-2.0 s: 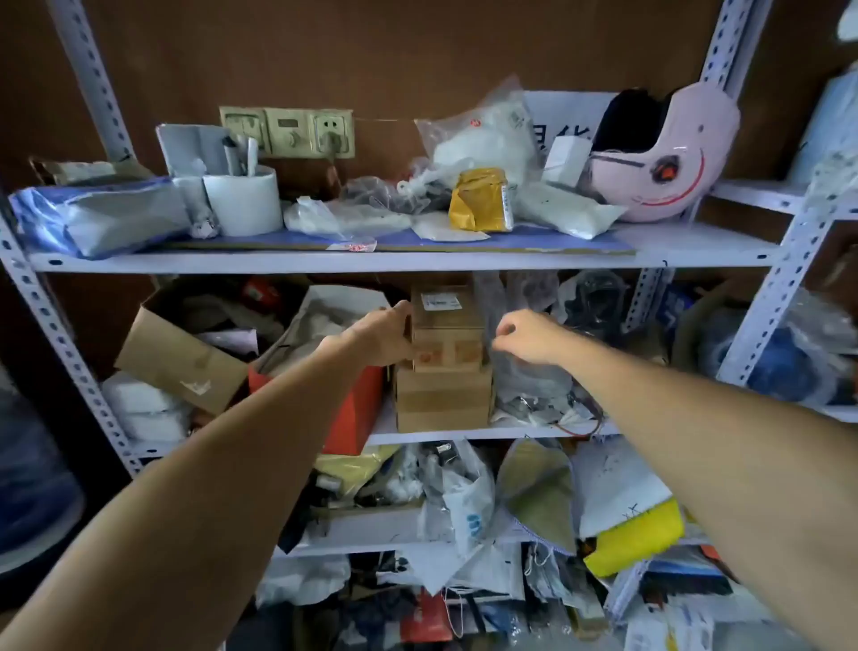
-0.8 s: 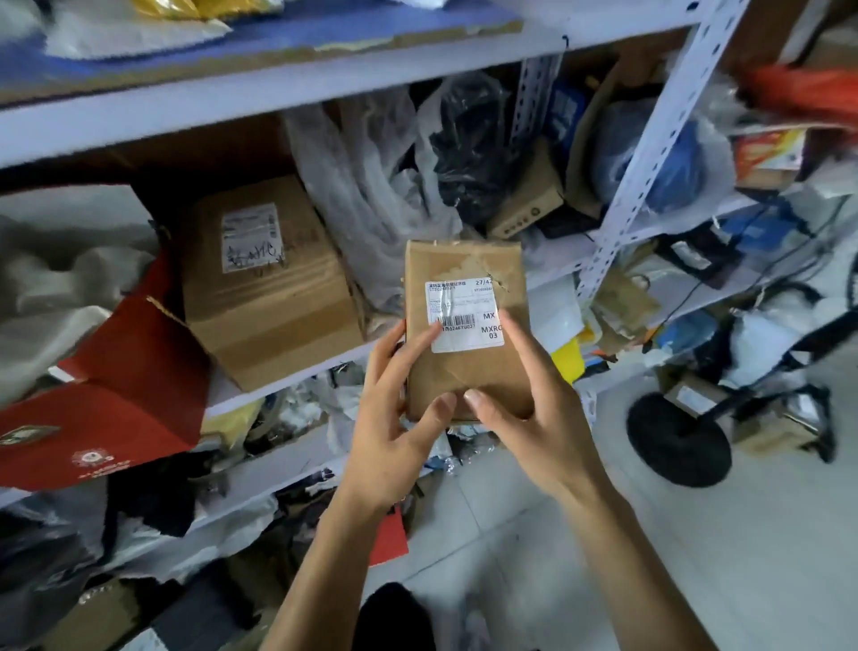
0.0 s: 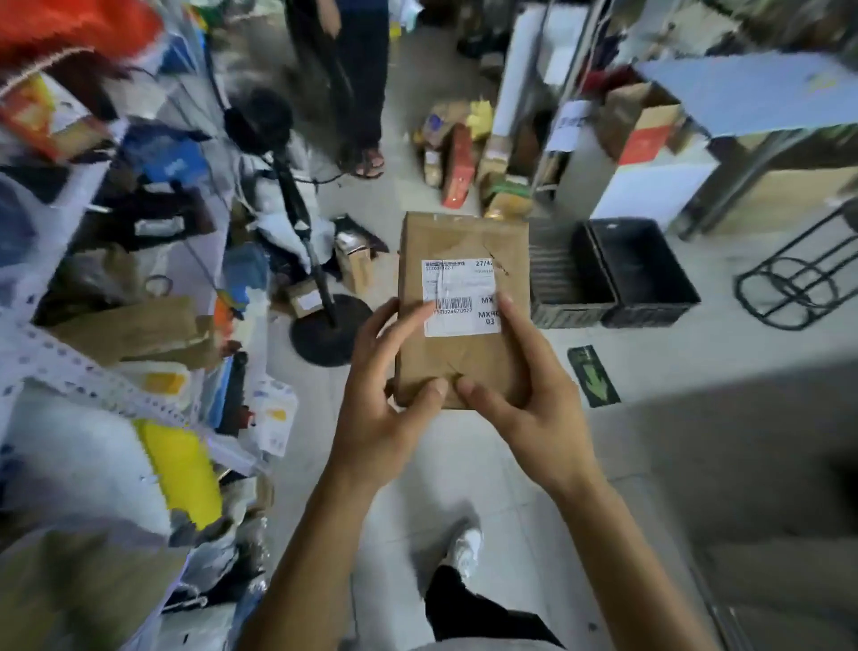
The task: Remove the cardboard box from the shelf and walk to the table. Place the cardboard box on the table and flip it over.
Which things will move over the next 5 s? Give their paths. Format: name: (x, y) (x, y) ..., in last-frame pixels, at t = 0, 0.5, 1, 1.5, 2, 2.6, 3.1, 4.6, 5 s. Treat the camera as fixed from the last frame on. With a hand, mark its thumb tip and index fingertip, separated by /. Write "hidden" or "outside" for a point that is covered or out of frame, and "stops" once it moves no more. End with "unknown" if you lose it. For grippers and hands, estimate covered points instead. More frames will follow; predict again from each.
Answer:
small sealed cardboard box: (464, 309) (805, 227) outside outside outside outside outside (828, 78) (813, 71)
left hand: (440, 380)/(437, 308) (742, 274)/(777, 219) (834, 172)/outside outside outside outside outside (847, 86)/(830, 77) (809, 76)/(804, 63)
right hand: (463, 382)/(497, 297) (765, 280)/(836, 236) outside outside outside outside outside (840, 80)/(835, 67) (830, 76)/(829, 63)

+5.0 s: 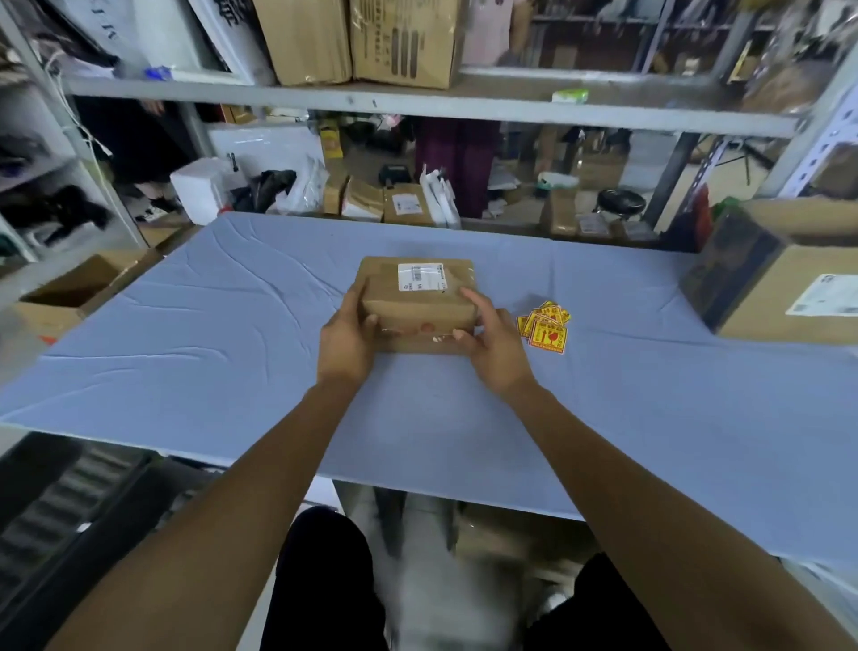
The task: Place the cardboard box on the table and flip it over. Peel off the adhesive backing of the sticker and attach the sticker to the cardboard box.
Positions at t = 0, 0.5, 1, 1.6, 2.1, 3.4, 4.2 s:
yellow and red fragile sticker: hidden (547, 331) (549, 334) (425, 391) (446, 375) (450, 380) (448, 388)
left hand: (369, 316)/(360, 277) (530, 363)/(531, 338) (521, 350)/(521, 333) (434, 379)/(424, 356) (438, 386)/(442, 386) (441, 388)/(448, 379) (447, 393)/(452, 387)
right hand: (458, 329)/(466, 289) (559, 345)/(575, 332) (566, 336)/(573, 328) (444, 386)/(446, 387) (447, 387)/(443, 390) stops

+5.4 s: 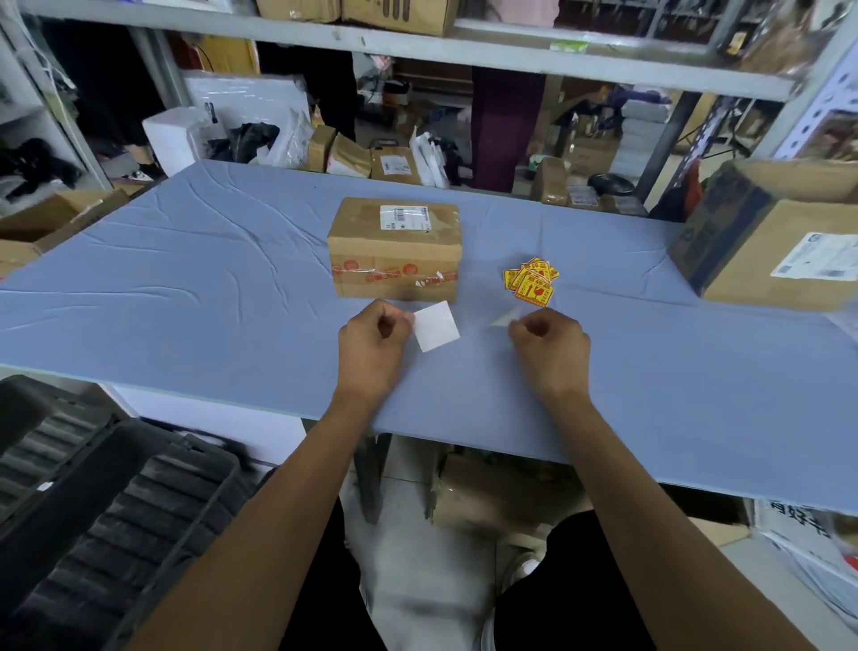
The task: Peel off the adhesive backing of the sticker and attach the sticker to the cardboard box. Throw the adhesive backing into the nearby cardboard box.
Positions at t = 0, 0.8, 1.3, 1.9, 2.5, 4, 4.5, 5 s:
yellow and red fragile sticker: (434, 326) (413, 324) (428, 306) (437, 267) stops
left hand: (401, 314)/(406, 325) (396, 311)/(396, 299) (410, 297)/(410, 294) (419, 255)/(401, 266) (425, 257)/(395, 223) (447, 332)/(447, 322) (503, 326)/(507, 305) (497, 321)/(499, 318)
right hand: (517, 326)/(513, 334) (427, 333)/(431, 337) (444, 295)/(447, 305) (449, 258)/(458, 276) (445, 251)/(448, 226) (508, 322)/(505, 326) (518, 335)/(515, 312) (516, 321)/(519, 321)

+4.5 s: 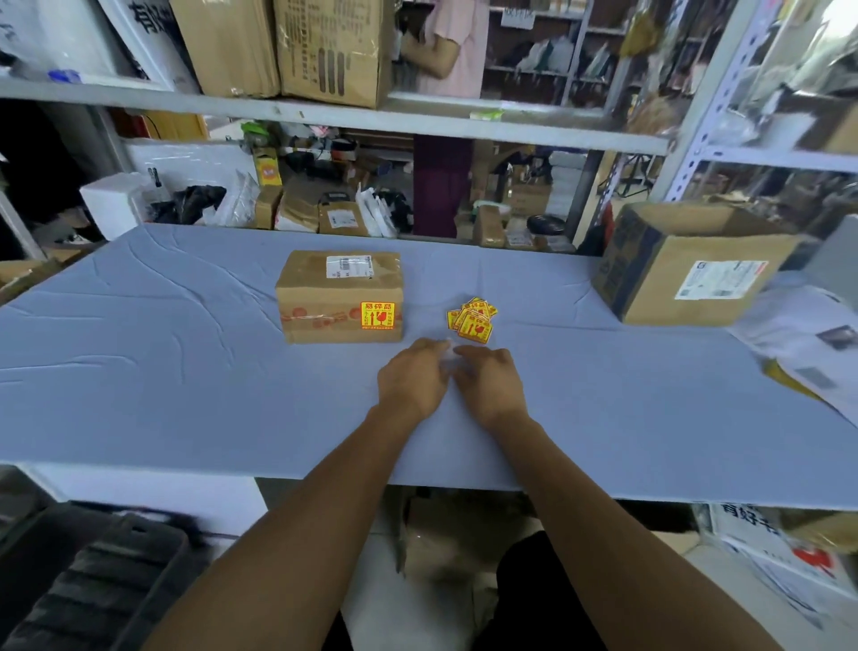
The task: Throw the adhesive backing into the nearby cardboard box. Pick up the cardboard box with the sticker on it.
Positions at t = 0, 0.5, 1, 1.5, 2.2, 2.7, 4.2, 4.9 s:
small sealed cardboard box: (341, 295) (341, 295) (341, 295) (341, 295) (341, 295) (341, 295) (368, 304) (443, 337)
yellow and red fragile sticker: (378, 315) (378, 315) (378, 315) (378, 315) hidden hidden (393, 323) (490, 383)
white sticker backing paper: (450, 354) (449, 367) (503, 348) (687, 271) hidden hidden hidden hidden
open cardboard box with white label: (694, 264) (694, 264) (694, 264) (694, 264) (693, 258) (597, 241) (577, 248) (577, 248)
left hand: (447, 364)/(449, 344) (440, 360)/(441, 356) (492, 345)/(501, 346) (663, 275)/(675, 270) (689, 236)/(676, 241) (566, 236)/(551, 223) (337, 315)/(320, 276) (425, 386)/(406, 315)
right hand: (462, 371)/(457, 350) (458, 358)/(460, 358) (499, 342)/(503, 353) (688, 267)/(661, 278) (750, 236)/(750, 225) (640, 224)/(655, 227) (396, 327)/(399, 270) (516, 384)/(513, 337)

